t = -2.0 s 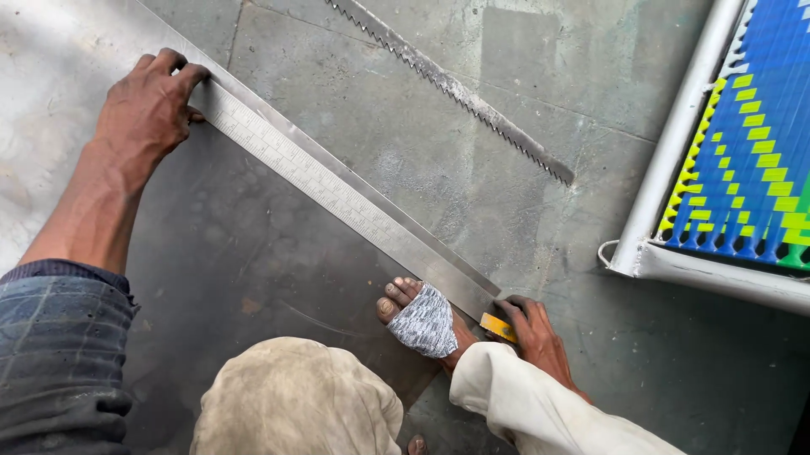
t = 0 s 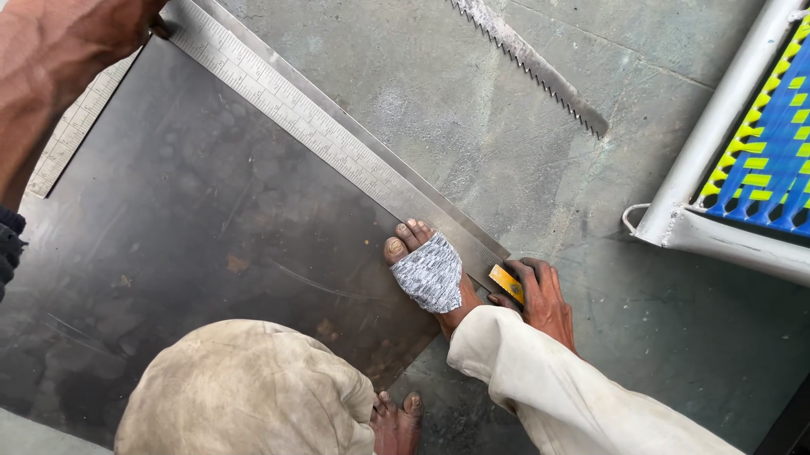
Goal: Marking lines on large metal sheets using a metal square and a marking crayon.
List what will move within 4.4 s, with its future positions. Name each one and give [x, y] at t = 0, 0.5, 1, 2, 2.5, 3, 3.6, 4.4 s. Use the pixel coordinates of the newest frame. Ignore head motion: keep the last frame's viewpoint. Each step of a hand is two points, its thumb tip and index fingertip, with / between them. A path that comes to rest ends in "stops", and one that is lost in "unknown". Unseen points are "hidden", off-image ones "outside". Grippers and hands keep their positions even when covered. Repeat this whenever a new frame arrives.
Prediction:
L-shaped steel square: [297, 120] [311, 130] [307, 129] [284, 134] [288, 124] [294, 126] [285, 133] [294, 141]
small yellow marking tool: [508, 283] [513, 286] [505, 276] [490, 256] [499, 252] [522, 251] [232, 66] [213, 36]
right hand: [491, 301]/[510, 262] [493, 305]/[512, 266] [407, 269]/[408, 247] [522, 290]/[496, 251] [541, 294]/[506, 251] [532, 277]/[513, 232] [275, 90]/[234, 58] [245, 48]/[210, 15]

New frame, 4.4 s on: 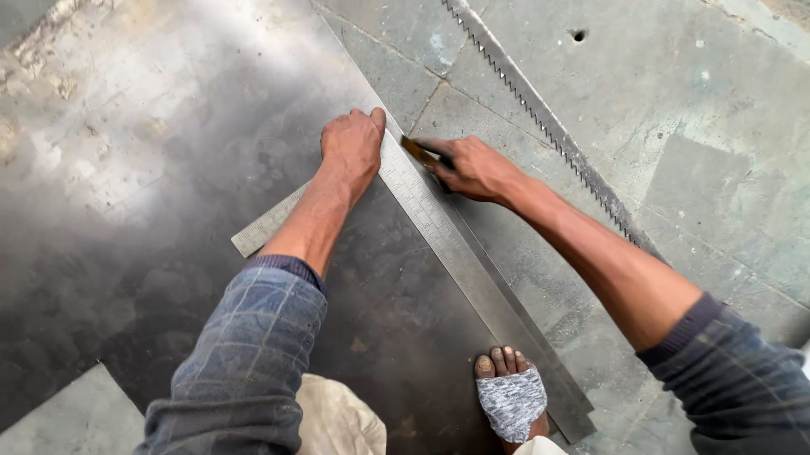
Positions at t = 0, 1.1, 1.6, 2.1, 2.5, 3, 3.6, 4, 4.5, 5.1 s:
L-shaped steel square: [437, 231] [443, 257] [476, 264] [425, 239] [419, 270] [453, 215] [337, 292] [330, 309] [321, 291] [341, 305]
small yellow marking tool: [420, 153] [598, 435] [662, 403] [567, 372] [554, 383] [608, 355] [541, 399] outside [544, 429] [510, 425]
large notched metal sheet: [202, 177] [202, 177] [202, 177] [254, 260] [257, 321] [237, 307] [261, 214] stops
left hand: [364, 143]/[370, 126] [331, 307]/[314, 279] unknown
right hand: [442, 167]/[422, 138] outside/[616, 423] [641, 446]/[664, 387] [553, 402]/[568, 340] [525, 423]/[545, 336] [567, 388]/[592, 314] [533, 415]/[537, 364] outside/[561, 442] [543, 446]/[542, 427] [500, 436]/[506, 405]

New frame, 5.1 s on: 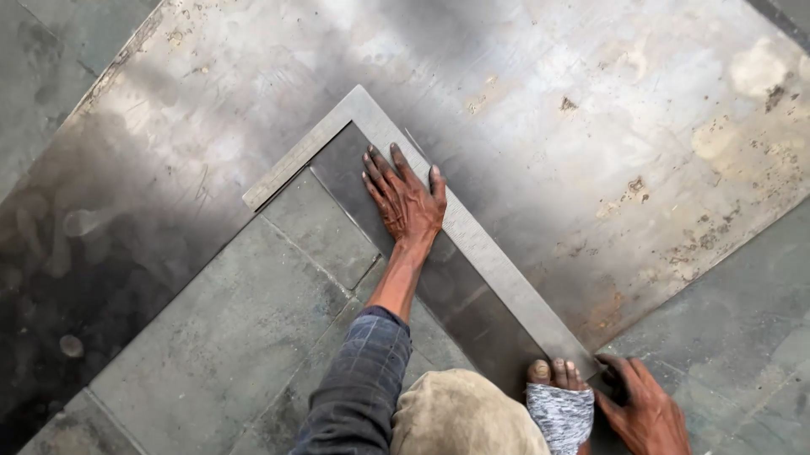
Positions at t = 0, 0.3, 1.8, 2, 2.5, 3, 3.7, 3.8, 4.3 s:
L-shaped steel square: [449, 212] [444, 200] [440, 193] [438, 193] [437, 191] [444, 197] [437, 193] [434, 190] [431, 190]
small yellow marking tool: [607, 373] [606, 368] [608, 349] [607, 349] [606, 349] [616, 354] [619, 347] [622, 330] [641, 385]
left hand: [434, 163]/[390, 138] [433, 166]/[387, 138] [433, 159]/[389, 131] [432, 159]/[388, 131] [430, 156]/[386, 130] [428, 151]/[383, 125] [431, 157]/[392, 132] [423, 155]/[389, 130] [414, 153]/[385, 130]
right hand: [594, 382]/[603, 352] [597, 382]/[603, 349] [602, 360]/[603, 343] [602, 358]/[605, 342] [601, 355]/[605, 341] [605, 356]/[610, 338] [629, 359]/[632, 342] [628, 342]/[626, 321] [667, 403]/[629, 360]

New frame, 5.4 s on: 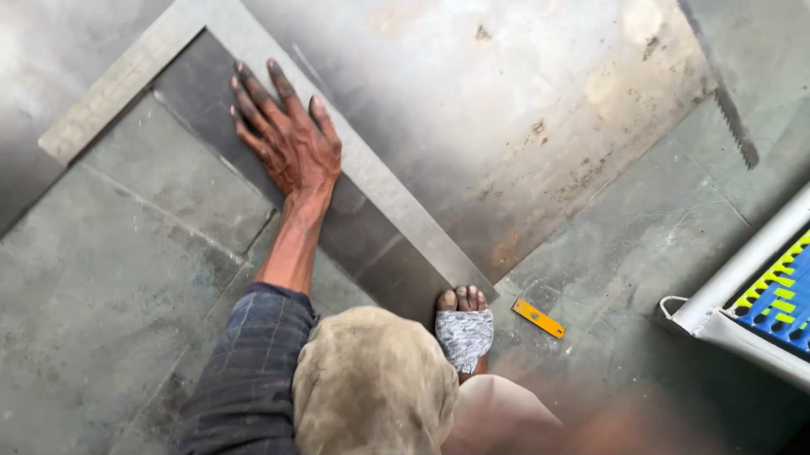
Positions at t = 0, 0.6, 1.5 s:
small yellow marking tool: [539, 318] [536, 324] [477, 263]
right hand: [458, 340]/[453, 314] [542, 326]/[555, 305] [499, 277]/[468, 242]

